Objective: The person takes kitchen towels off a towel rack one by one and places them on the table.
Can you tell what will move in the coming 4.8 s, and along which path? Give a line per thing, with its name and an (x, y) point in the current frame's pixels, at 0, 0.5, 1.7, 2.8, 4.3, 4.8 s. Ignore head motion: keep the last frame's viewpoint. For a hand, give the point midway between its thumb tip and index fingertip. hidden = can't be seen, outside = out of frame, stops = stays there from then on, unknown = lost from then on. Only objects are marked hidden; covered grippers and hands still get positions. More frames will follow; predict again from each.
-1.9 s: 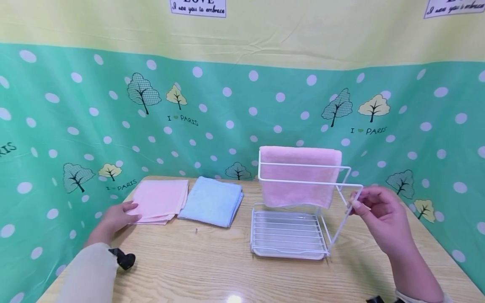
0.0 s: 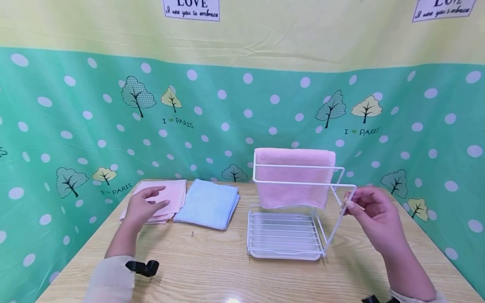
left hand: (161, 195) (181, 190) (221, 177) (256, 148) (280, 152) (280, 143)

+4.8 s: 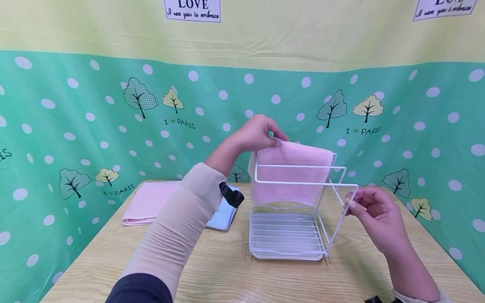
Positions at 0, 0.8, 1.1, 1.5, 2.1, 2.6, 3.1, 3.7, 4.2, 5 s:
pink kitchen towel: (290, 173) (281, 163) (278, 160) (275, 156) (262, 146) (252, 138) (235, 127) (197, 151) (182, 169) (176, 195)
left hand: (281, 143) (262, 131) (256, 128) (253, 126) (237, 117) (221, 110) (196, 103) (163, 122) (149, 142) (146, 171)

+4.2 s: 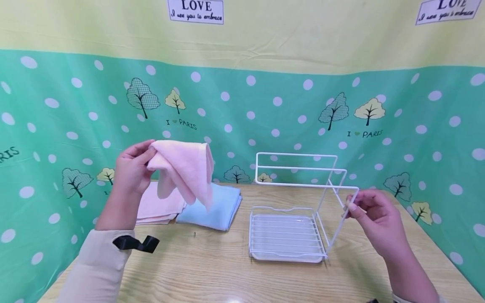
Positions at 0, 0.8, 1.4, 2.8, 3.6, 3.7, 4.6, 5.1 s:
pink kitchen towel: (183, 169) (178, 195) (189, 211) (182, 238) (174, 249) (174, 249) (172, 243) (170, 242)
left hand: (151, 142) (148, 171) (159, 185) (148, 224) (139, 255) (146, 248) (153, 229) (144, 230)

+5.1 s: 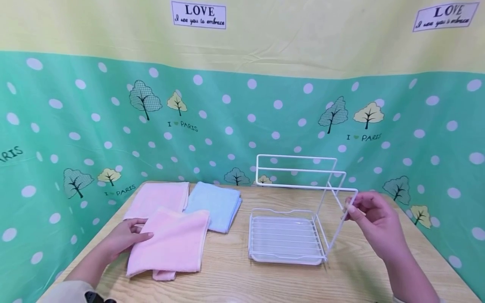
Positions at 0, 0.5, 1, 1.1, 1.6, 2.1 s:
pink kitchen towel: (170, 242) (167, 243) (168, 245) (172, 246) (176, 246) (190, 251)
left hand: (145, 230) (142, 236) (140, 247) (144, 248) (149, 248) (162, 251)

